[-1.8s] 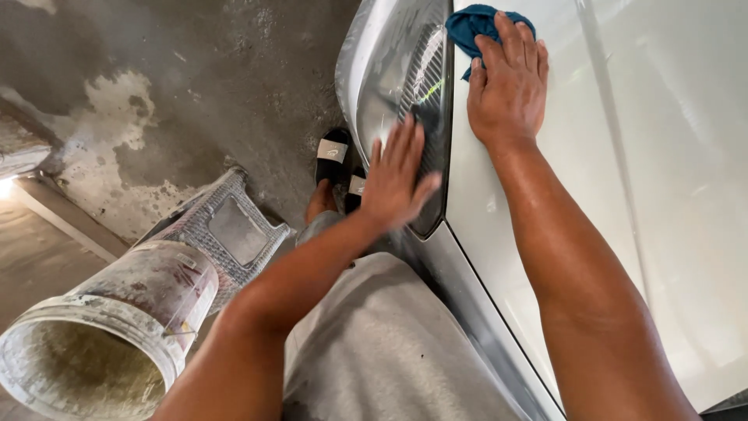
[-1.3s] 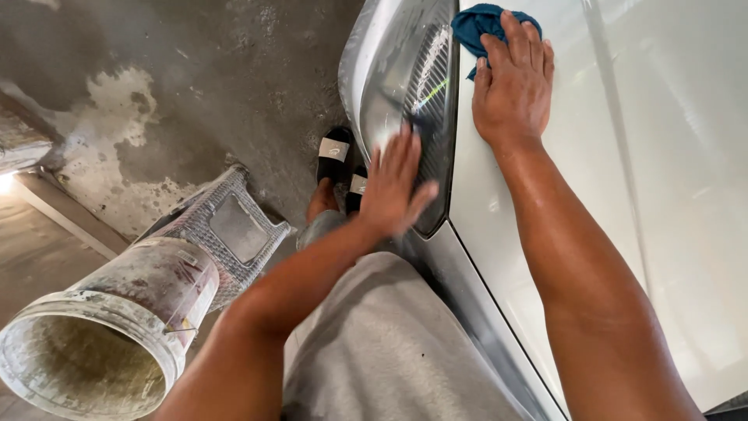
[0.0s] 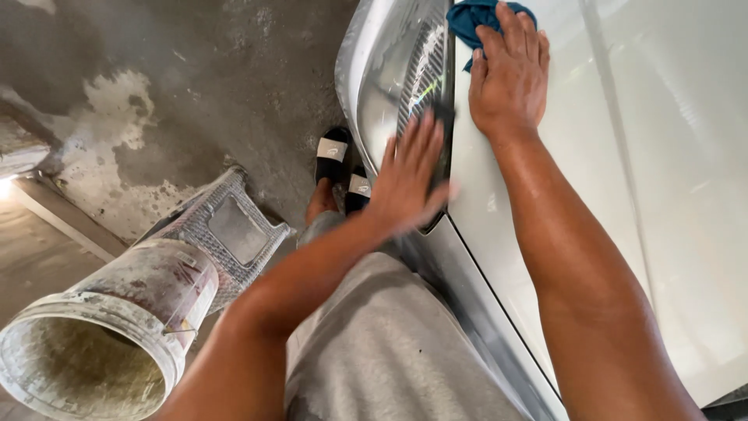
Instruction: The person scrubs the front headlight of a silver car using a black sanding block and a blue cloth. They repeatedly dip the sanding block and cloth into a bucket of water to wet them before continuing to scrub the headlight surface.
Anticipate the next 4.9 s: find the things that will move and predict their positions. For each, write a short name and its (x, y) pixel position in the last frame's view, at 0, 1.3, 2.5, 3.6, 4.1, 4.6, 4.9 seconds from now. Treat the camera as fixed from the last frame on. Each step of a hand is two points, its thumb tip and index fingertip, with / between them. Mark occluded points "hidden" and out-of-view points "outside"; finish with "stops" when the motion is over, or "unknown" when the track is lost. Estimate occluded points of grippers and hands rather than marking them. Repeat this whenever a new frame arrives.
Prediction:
blue cloth: (483, 23) (480, 23) (478, 23) (478, 24) (479, 24) (496, 19) (517, 1)
black sanding block: (437, 119) (426, 166) (376, 78) (391, 59) (416, 43) (420, 25) (436, 84)
left hand: (455, 182)/(434, 122) (434, 229)/(432, 175) (408, 104)/(374, 78) (434, 108)/(390, 71) (452, 99)/(415, 55) (454, 77)/(423, 35) (453, 144)/(435, 86)
right hand: (481, 51)/(483, 26) (483, 55)/(482, 28) (482, 56)/(481, 29) (482, 50)/(481, 25) (479, 51)/(482, 28) (487, 45)/(494, 20) (497, 36)/(514, 3)

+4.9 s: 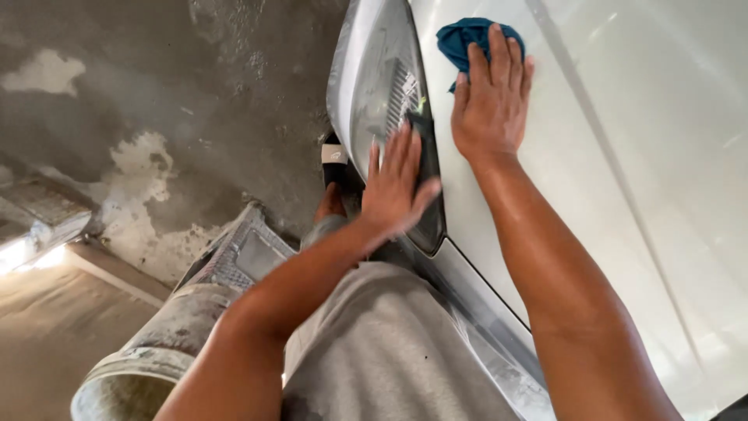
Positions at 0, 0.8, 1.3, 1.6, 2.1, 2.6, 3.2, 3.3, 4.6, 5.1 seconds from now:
blue cloth: (475, 43) (473, 43) (444, 12) (372, 49) (383, 113) (430, 235) (492, 204) (493, 198) stops
black sanding block: (415, 126) (409, 48) (367, 96) (344, 148) (282, 157) (385, 137) (422, 202) (434, 229) (419, 165) (414, 163)
left hand: (441, 179)/(414, 127) (440, 110)/(409, 55) (385, 124)/(367, 101) (340, 168)/(341, 151) (279, 176)/(275, 154) (379, 170)/(376, 134) (454, 238)/(421, 196) (461, 273)/(429, 231) (432, 201)/(430, 169) (435, 200)/(423, 169)
right hand: (462, 77)/(472, 45) (464, 72)/(474, 42) (429, 55)/(443, 13) (367, 90)/(370, 66) (392, 157)/(385, 118) (451, 260)/(435, 237) (489, 227)/(494, 199) stops

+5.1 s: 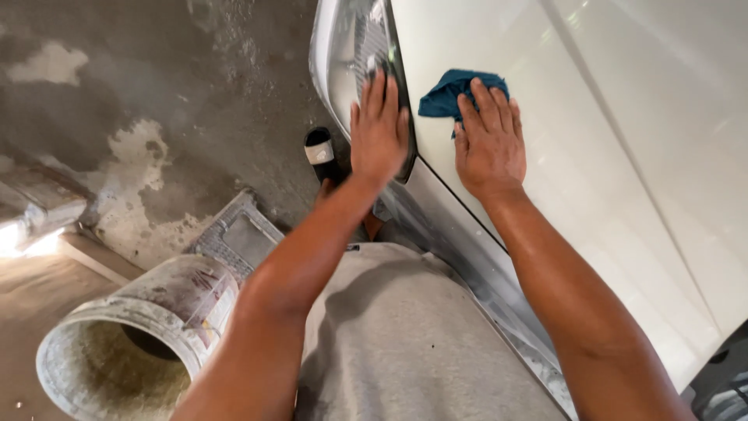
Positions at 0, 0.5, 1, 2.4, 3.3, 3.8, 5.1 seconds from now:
blue cloth: (462, 94) (462, 94) (462, 94) (463, 96) (461, 92) outside (442, 52)
black sanding block: (381, 72) (390, 97) (393, 106) (392, 99) outside (343, 68) (365, 98)
left hand: (404, 113)/(391, 80) (410, 142)/(402, 107) (412, 146)/(402, 110) (411, 141)/(405, 103) (390, 25)/outside (358, 82)/(338, 56) (385, 142)/(373, 101)
right hand: (458, 128)/(462, 97) (456, 128)/(463, 98) (457, 128)/(462, 98) (457, 128)/(463, 98) (455, 123)/(460, 94) (361, 19)/outside (433, 89)/(443, 54)

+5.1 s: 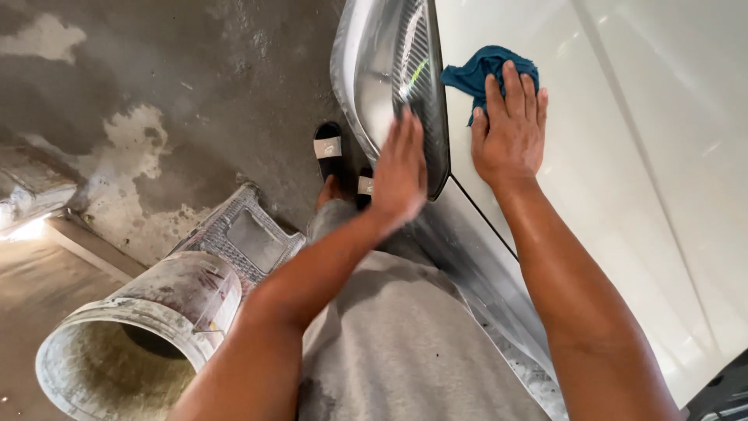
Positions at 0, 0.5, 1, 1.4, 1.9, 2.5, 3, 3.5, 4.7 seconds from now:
blue cloth: (491, 75) (489, 73) (491, 71) (491, 70) (494, 71) outside (386, 83) (360, 138) (238, 188)
black sanding block: (407, 113) (383, 109) (411, 127) (409, 59) (417, 16) (387, 25) (323, 78) (334, 76) (276, 211)
left hand: (421, 158)/(415, 118) (411, 139)/(388, 108) (434, 176)/(421, 137) (440, 103)/(418, 64) (440, 69)/(424, 21) (402, 48)/(384, 5) (313, 77)/(333, 82) (311, 42)/(351, 69) (249, 177)/(263, 180)
right hand: (477, 111)/(490, 77) (478, 110)/(490, 76) (479, 110)/(490, 75) (478, 110)/(490, 74) (479, 109)/(493, 74) (410, 7)/outside (385, 125)/(379, 94) (355, 144)/(374, 127) (258, 227)/(265, 217)

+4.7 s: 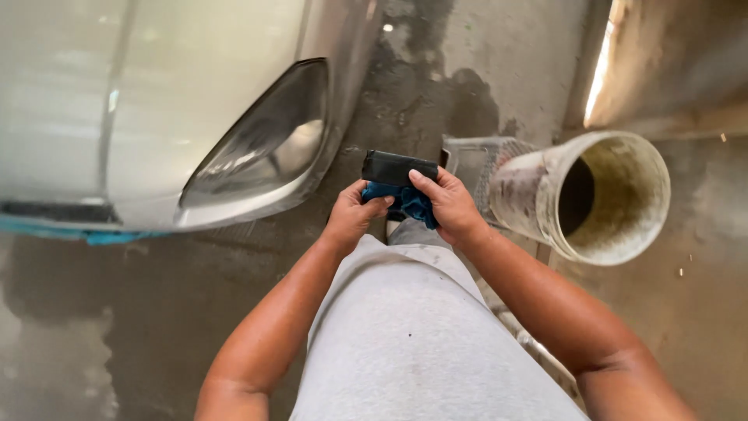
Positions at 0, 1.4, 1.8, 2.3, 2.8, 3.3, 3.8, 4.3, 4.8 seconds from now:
blue cloth: (400, 201) (572, 186) (616, 197) (703, 218) (651, 204) (641, 195) (652, 194) (480, 135) (272, 100)
black sanding block: (399, 168) (626, 226) (624, 222) (634, 214) (671, 223) (657, 230) (662, 226) (571, 192) (429, 170)
left hand: (390, 199)/(387, 191) (569, 194)/(566, 178) (514, 219)/(510, 217) (706, 235)/(689, 226) (678, 194)/(651, 179) (663, 193)/(635, 200) (669, 196)/(650, 185) (497, 137)/(467, 127) (295, 146)/(302, 107)
right hand: (415, 173)/(407, 173) (624, 233)/(633, 225) (623, 231)/(631, 223) (639, 215)/(634, 212) (666, 218)/(662, 216) (655, 241)/(657, 241) (656, 237)/(662, 225) (574, 198)/(578, 193) (431, 181)/(434, 176)

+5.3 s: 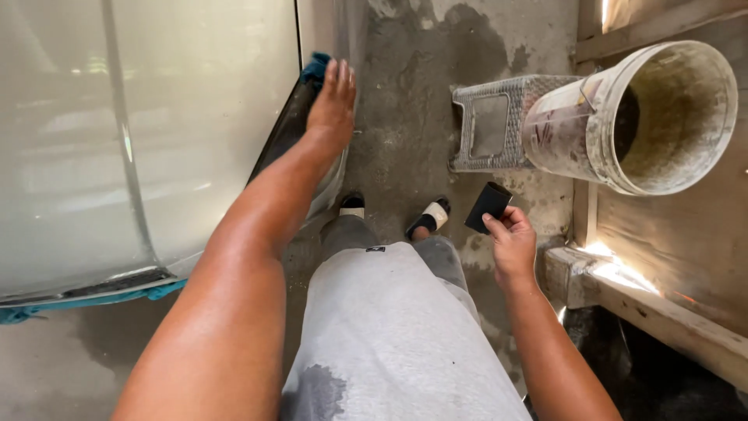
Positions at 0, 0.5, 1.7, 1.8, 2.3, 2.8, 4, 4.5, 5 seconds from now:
blue cloth: (317, 70) (311, 88) (251, 68) (251, 48) (253, 23) (252, 28) (270, 41) (270, 44) (284, 47)
black sanding block: (487, 207) (480, 224) (407, 160) (386, 144) (312, 135) (308, 133) (280, 143) (279, 146) (325, 145)
left hand: (349, 117)/(349, 84) (327, 118)/(343, 88) (283, 102)/(286, 62) (286, 83)/(290, 43) (285, 60)/(286, 20) (284, 63)/(284, 20) (279, 63)/(280, 24) (279, 63)/(280, 26) (282, 69)/(282, 33)
right hand: (486, 216)/(491, 211) (479, 231)/(485, 224) (401, 165)/(403, 149) (379, 150)/(385, 131) (297, 157)/(311, 129) (294, 151)/(310, 129) (270, 167)/(280, 137) (274, 172)/(278, 139) (318, 148)/(338, 133)

